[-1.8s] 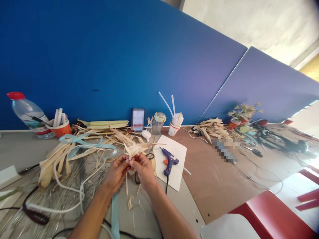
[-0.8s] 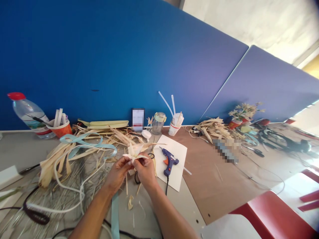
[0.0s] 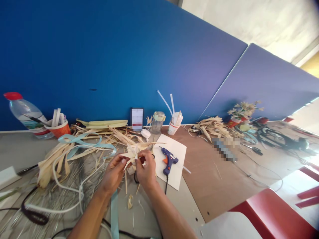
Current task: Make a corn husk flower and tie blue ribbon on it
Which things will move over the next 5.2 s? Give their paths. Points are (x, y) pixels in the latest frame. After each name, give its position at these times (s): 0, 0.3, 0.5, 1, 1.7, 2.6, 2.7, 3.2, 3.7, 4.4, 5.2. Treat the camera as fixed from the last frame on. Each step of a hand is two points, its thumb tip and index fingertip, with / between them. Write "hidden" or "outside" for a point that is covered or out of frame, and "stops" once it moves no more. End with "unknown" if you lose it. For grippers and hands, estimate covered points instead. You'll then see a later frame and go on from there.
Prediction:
corn husk flower on a wire stem: (132, 157) (130, 158) (130, 159) (139, 150) (139, 150) (134, 148) (134, 148) (145, 145) (142, 143) (141, 144) (129, 149)
left hand: (126, 159)/(128, 157) (123, 159)/(127, 157) (125, 157)/(125, 159) (123, 157)/(122, 163) (135, 161)/(135, 164) (132, 160)/(132, 161) (132, 160)/(132, 161) (128, 158)/(130, 158) (119, 154)/(119, 154) (122, 155)/(123, 157) (129, 159)/(130, 155)
right hand: (139, 160)/(138, 158) (138, 161)/(136, 160) (136, 161)/(135, 161) (135, 156)/(140, 156) (136, 155)/(141, 156) (133, 158)/(134, 154) (133, 158)/(133, 155) (140, 153)/(140, 155) (140, 154)/(138, 153) (137, 155)/(136, 155) (128, 161)/(127, 163)

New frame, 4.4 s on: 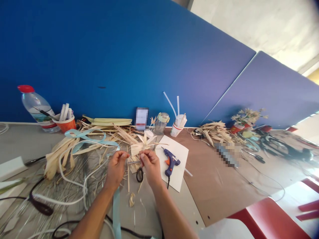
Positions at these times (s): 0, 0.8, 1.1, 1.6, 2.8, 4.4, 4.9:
corn husk flower on a wire stem: (145, 143) (134, 148) (118, 146) (114, 146) (123, 162) (100, 150) (98, 150)
light blue ribbon strip: (117, 212) (117, 212) (117, 212) (117, 212) (117, 212) (117, 212) (118, 205)
long looped light blue ribbon: (90, 138) (90, 138) (90, 138) (90, 138) (86, 138) (126, 132) (129, 130)
left hand: (127, 153)/(127, 154) (133, 157)/(135, 153) (123, 152)/(122, 151) (119, 151)/(118, 151) (124, 165)/(127, 165) (110, 157)/(110, 154) (109, 157)/(108, 154)
right hand: (141, 154)/(140, 153) (132, 159)/(131, 161) (130, 163)/(129, 166) (166, 148)/(166, 145) (108, 144)/(107, 142) (124, 157)/(120, 154) (119, 175)/(114, 173)

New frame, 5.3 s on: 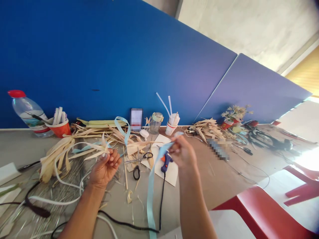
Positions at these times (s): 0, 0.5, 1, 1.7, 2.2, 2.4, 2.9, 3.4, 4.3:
corn husk flower on a wire stem: (104, 149) (124, 149) (132, 147) (132, 148) (129, 148) stops
light blue ribbon strip: (151, 186) (167, 184) (167, 181) stops
left hand: (111, 155)/(112, 152) (124, 155)/(123, 154) (130, 156)/(128, 155) (128, 154)/(125, 160) (124, 152)/(121, 157) (126, 153)/(122, 158) (128, 158)/(123, 163) (127, 157)/(122, 163) (128, 155)/(127, 155)
right hand: (176, 136)/(177, 139) (127, 159)/(124, 163) (131, 155)/(127, 155) (131, 156)/(128, 160) (132, 157)/(129, 160) (134, 155)/(133, 158) (141, 150)/(142, 154) (136, 152)/(136, 156) (132, 155)/(130, 158)

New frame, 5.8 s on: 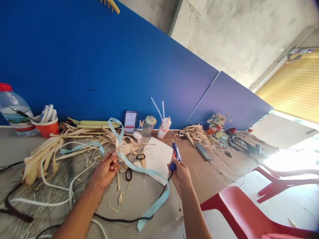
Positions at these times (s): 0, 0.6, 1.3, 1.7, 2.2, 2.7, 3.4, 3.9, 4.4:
light blue ribbon strip: (159, 179) (148, 172) (134, 179) (133, 187) (134, 188) (134, 189) stops
blue hot glue gun: (175, 155) (168, 133) (140, 157) (133, 160) stops
right hand: (175, 156)/(175, 160) (163, 142)/(163, 139) (134, 162)/(133, 162) (129, 165)/(130, 169) unknown

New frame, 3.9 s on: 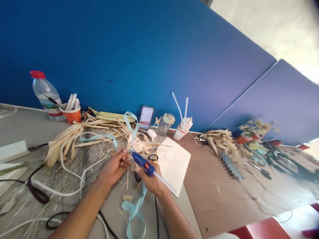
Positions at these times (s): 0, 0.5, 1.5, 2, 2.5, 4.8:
light blue ribbon strip: (142, 197) (142, 197) (142, 197) (143, 191) (142, 191) (139, 203)
blue hot glue gun: (143, 164) (144, 164) (144, 164) (171, 160) (175, 162) (144, 163)
right hand: (137, 167)/(144, 174) (138, 167)/(145, 174) (139, 167)/(143, 173) (171, 155)/(168, 160) (177, 165)/(170, 161) (142, 169)/(140, 168)

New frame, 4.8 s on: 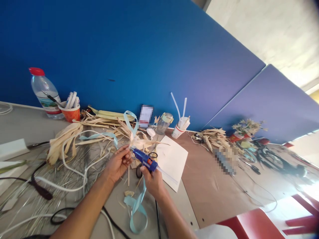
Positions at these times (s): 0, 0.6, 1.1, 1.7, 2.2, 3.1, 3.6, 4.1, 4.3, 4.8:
light blue ribbon strip: (141, 197) (141, 197) (141, 197) (140, 199) (142, 192) (143, 187) (143, 186) (143, 186) (143, 190) (142, 192)
blue hot glue gun: (145, 160) (145, 160) (147, 160) (143, 162) (156, 159) (173, 158) (174, 161) (173, 159) stops
right hand: (143, 165)/(141, 164) (143, 166)/(141, 161) (143, 166)/(141, 160) (140, 168)/(143, 155) (155, 161)/(150, 163) (175, 151)/(170, 161) (174, 155)/(177, 165) (153, 154)/(150, 154) (138, 154)/(137, 145) (138, 152)/(133, 151)

